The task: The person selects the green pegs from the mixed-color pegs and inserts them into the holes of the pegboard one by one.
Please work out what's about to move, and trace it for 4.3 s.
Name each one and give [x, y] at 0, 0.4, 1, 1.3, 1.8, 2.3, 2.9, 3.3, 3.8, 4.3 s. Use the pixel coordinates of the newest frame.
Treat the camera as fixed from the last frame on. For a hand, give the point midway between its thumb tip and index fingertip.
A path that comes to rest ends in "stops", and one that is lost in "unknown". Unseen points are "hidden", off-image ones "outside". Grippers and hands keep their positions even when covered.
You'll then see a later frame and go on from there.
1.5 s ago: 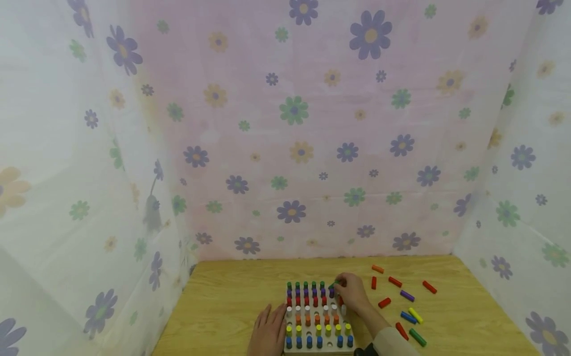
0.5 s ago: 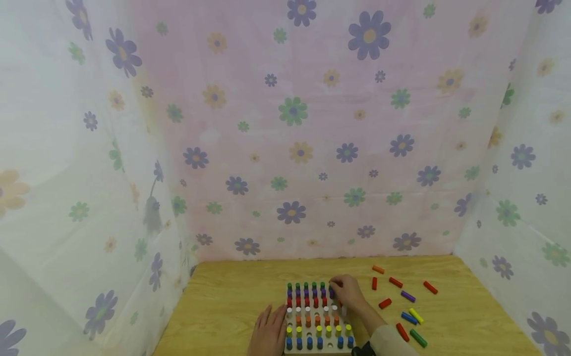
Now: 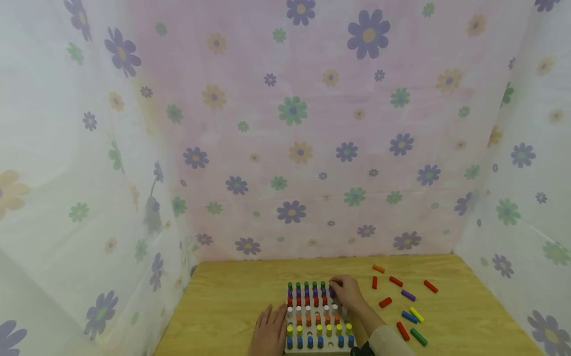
green cylindrical peg: [418, 336] [418, 336] [418, 336] [418, 336] [418, 336] [418, 336] [416, 329] [412, 311] [391, 305] [375, 298]
right hand: [324, 282] [326, 285] [352, 296] [368, 302] [401, 323] [407, 339] [410, 333] [405, 314] [379, 307] [364, 301]

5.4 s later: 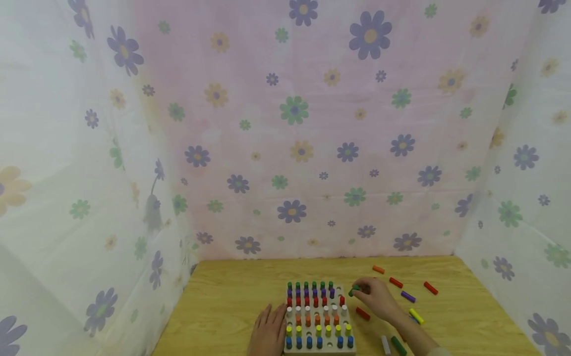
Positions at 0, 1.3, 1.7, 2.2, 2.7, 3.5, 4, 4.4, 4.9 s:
green cylindrical peg: [355, 290] [341, 284] stops
right hand: [346, 291] [334, 284] [334, 284] [333, 286] [332, 287] [352, 289] [374, 307] [384, 332] [388, 345]

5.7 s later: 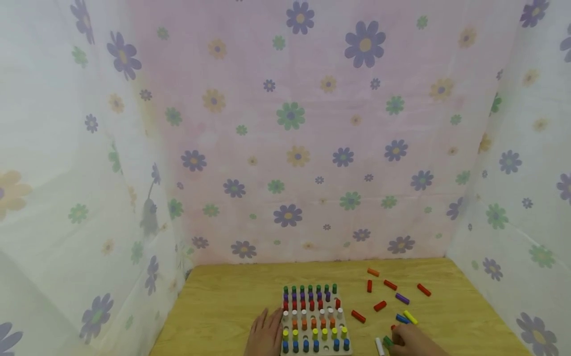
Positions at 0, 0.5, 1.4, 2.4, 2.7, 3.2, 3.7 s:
green cylindrical peg: [389, 343] [381, 319] [354, 291] [340, 293] stops
right hand: [385, 346] [375, 323] [346, 291] [334, 292] stops

